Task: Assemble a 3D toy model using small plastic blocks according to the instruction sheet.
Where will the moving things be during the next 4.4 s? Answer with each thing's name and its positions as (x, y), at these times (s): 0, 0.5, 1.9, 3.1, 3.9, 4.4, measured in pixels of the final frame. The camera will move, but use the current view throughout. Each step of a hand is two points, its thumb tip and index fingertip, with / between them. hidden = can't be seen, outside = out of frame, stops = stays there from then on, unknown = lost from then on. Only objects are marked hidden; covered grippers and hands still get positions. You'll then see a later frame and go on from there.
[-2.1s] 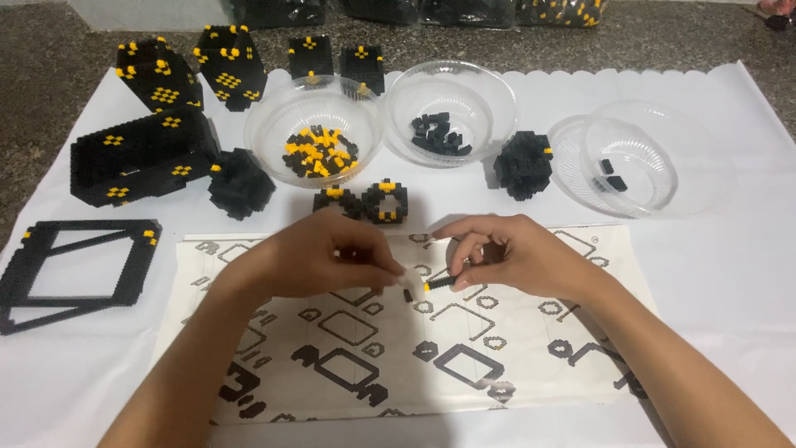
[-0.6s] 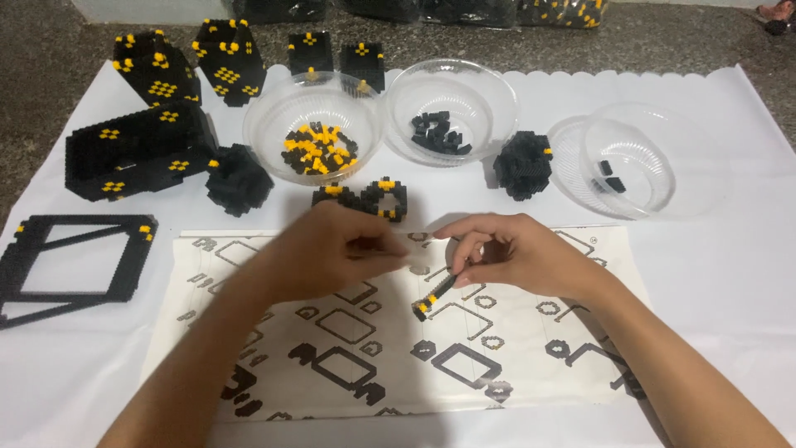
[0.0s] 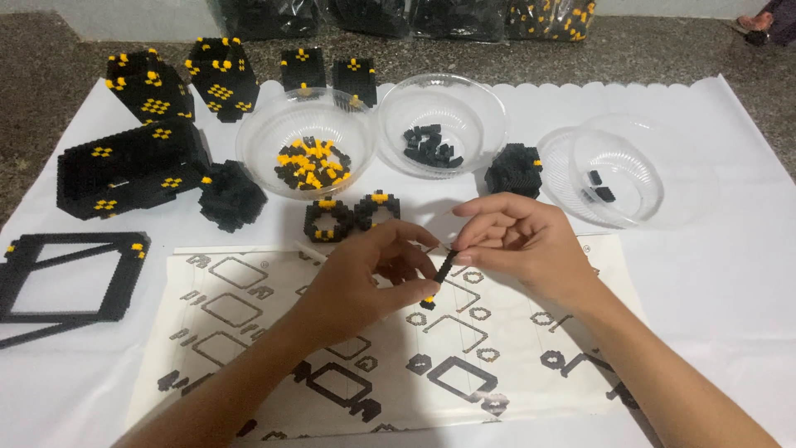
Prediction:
black and yellow block strip: (438, 279) (404, 230) (379, 254) (387, 230) (411, 237) (409, 237)
small black block: (595, 178) (595, 178) (595, 178) hidden (441, 226) (438, 232)
left hand: (430, 291)/(436, 245) (399, 244)/(391, 200) (375, 269)/(382, 238) (384, 236)/(407, 204) (402, 239)/(409, 219) (410, 245)/(409, 221)
right hand: (462, 265)/(458, 212) (486, 215)/(491, 188) (701, 139)/(687, 114) (521, 172)/(516, 158) (446, 237)/(447, 216) (439, 244)/(437, 228)

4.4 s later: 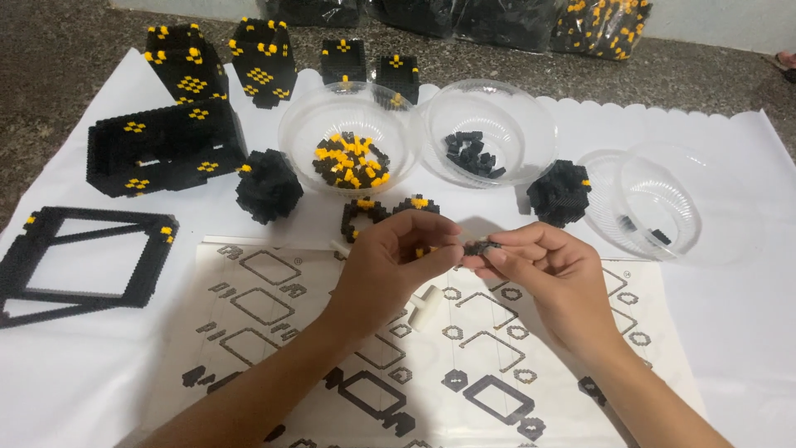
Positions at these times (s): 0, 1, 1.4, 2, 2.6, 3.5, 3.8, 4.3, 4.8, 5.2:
black and yellow block strip: (458, 250) (460, 251) (461, 251) (461, 253) (489, 319) (488, 333) stops
small white plastic hammer: (414, 300) (414, 300) (414, 300) (414, 300) (413, 300) (501, 303) (503, 294) (508, 293) (478, 326) (470, 338)
left hand: (461, 259)/(459, 233) (460, 259)/(458, 233) (459, 259)/(457, 234) (462, 261)/(459, 235) (404, 308)/(411, 290) (454, 300)/(492, 292) (463, 291)/(487, 287) (472, 291)/(495, 286) (461, 312)/(478, 309) (458, 328)/(467, 329)
right hand: (488, 260)/(485, 242) (491, 263)/(487, 250) (494, 264)/(490, 250) (495, 261)/(492, 245) (522, 306)/(512, 298) (515, 310)/(493, 278) (513, 306)/(491, 273) stops

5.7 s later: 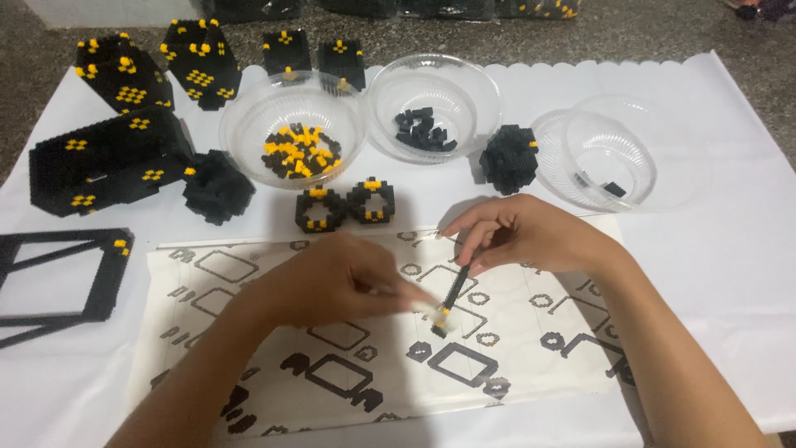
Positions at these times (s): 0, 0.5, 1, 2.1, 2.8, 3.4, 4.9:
black and yellow block strip: (451, 297) (451, 302) (450, 303) (455, 298) (450, 302) (453, 298) (409, 244)
small white plastic hammer: (429, 310) (452, 268) (447, 278) (436, 313) (452, 264) (430, 304) (377, 303)
left hand: (413, 301)/(425, 301) (418, 268)/(439, 258) (413, 274)/(438, 266) (419, 298)/(431, 296) (423, 262)/(438, 264) (406, 289)/(423, 287) (405, 236)/(409, 209)
right hand: (468, 277)/(442, 243) (469, 275)/(445, 241) (469, 275)/(443, 241) (470, 278)/(435, 224) (471, 275)/(437, 229) (467, 280)/(438, 234) (469, 201)/(471, 166)

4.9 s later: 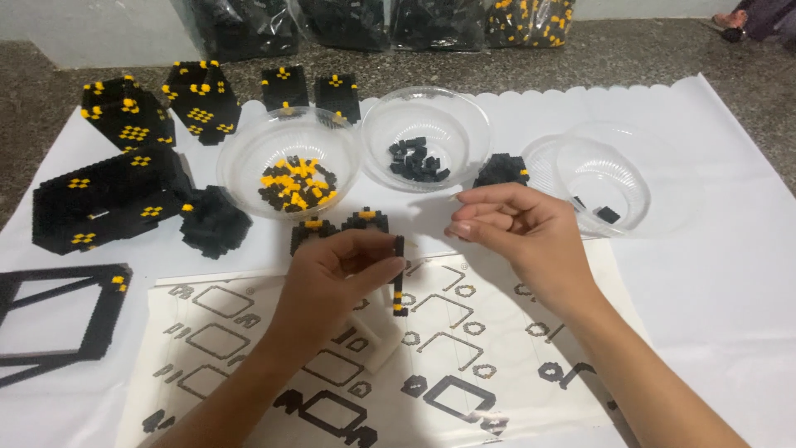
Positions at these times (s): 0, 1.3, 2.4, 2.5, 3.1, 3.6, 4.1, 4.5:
black and yellow block strip: (399, 276) (401, 266) (410, 267) (408, 269) (376, 252) (370, 260) (256, 198) (303, 211)
left hand: (395, 268)/(399, 241) (392, 260)/(397, 232) (392, 271)/(397, 235) (390, 268)/(394, 234) (378, 247)/(378, 216) (374, 247)/(377, 226) (254, 182)/(264, 162) (294, 196)/(306, 181)
right hand: (458, 232)/(459, 197) (419, 270)/(406, 255) (416, 295)/(405, 272) (418, 299)/(406, 273) (472, 205)/(468, 201) (438, 245)/(431, 237) (426, 256)/(418, 245) (439, 139)/(429, 130)

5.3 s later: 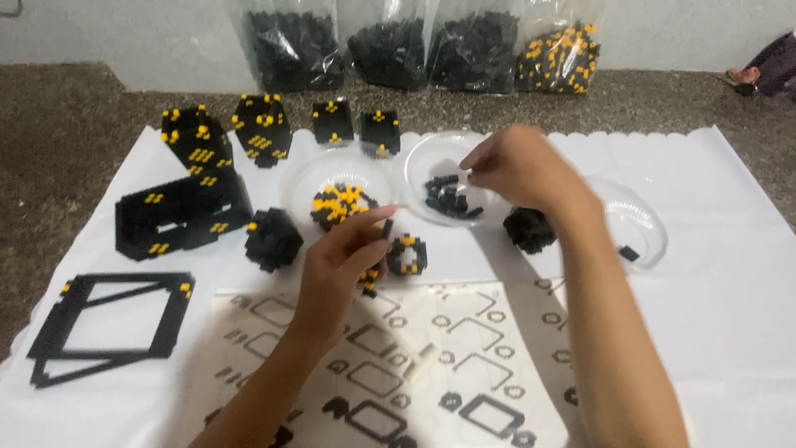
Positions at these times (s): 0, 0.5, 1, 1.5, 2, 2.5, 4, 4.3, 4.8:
black and yellow block strip: (378, 255) (408, 298) (433, 302) (433, 286) (436, 279) (438, 280) (439, 280) (439, 281) (465, 305)
small black block: hidden hidden hidden (465, 257) (456, 270) (453, 273) (453, 272) (453, 273) (473, 274)
left hand: (380, 244)/(389, 211) (426, 275)/(433, 250) (441, 288)/(451, 280) (434, 286)/(443, 261) (444, 290)/(441, 261) (449, 292)/(439, 260) (447, 292)/(435, 265) (447, 293)/(435, 266) (439, 284)/(441, 263)
right hand: (470, 183)/(466, 171) (481, 268)/(473, 253) (475, 265)/(467, 252) (472, 268)/(462, 244) (463, 281)/(460, 258) (462, 283)/(461, 262) (464, 284)/(459, 261) (463, 285)/(459, 262) (484, 279)/(473, 259)

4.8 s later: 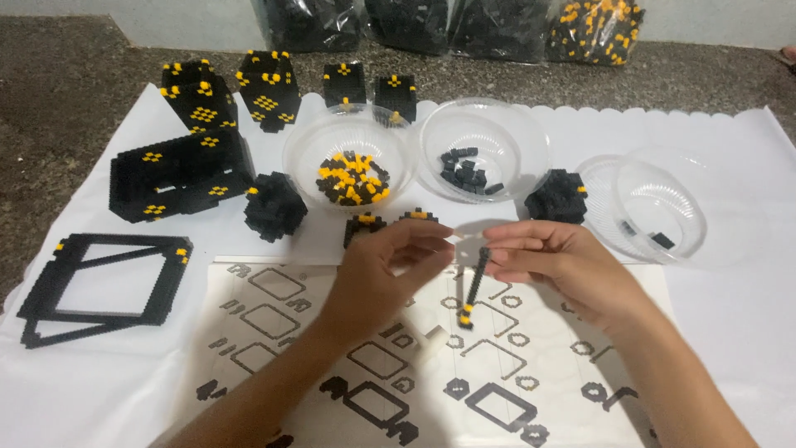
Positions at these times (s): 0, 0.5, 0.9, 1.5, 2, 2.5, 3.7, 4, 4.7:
black and yellow block strip: (475, 286) (498, 334) (499, 334) (499, 333) (500, 334) (500, 336) (505, 338) (503, 336) (504, 345)
small white plastic hammer: (420, 337) (412, 338) (466, 280) (486, 280) (489, 277) (487, 287) (486, 300) (479, 284) (485, 312)
left hand: (448, 259)/(451, 237) (406, 333)/(416, 309) (449, 283)/(458, 282) (464, 284)/(477, 275) (472, 280)/(483, 270) (462, 289)/(480, 286) (466, 308)/(477, 299) (463, 295)/(475, 284) (460, 312)/(470, 314)
right hand: (498, 259)/(486, 237) (502, 293)/(487, 284) (506, 299)/(487, 285) (504, 299)/(483, 273) (506, 298)/(482, 272) (505, 298)/(484, 276) (517, 291)/(498, 273) (515, 291)/(495, 273) (509, 301)/(493, 291)

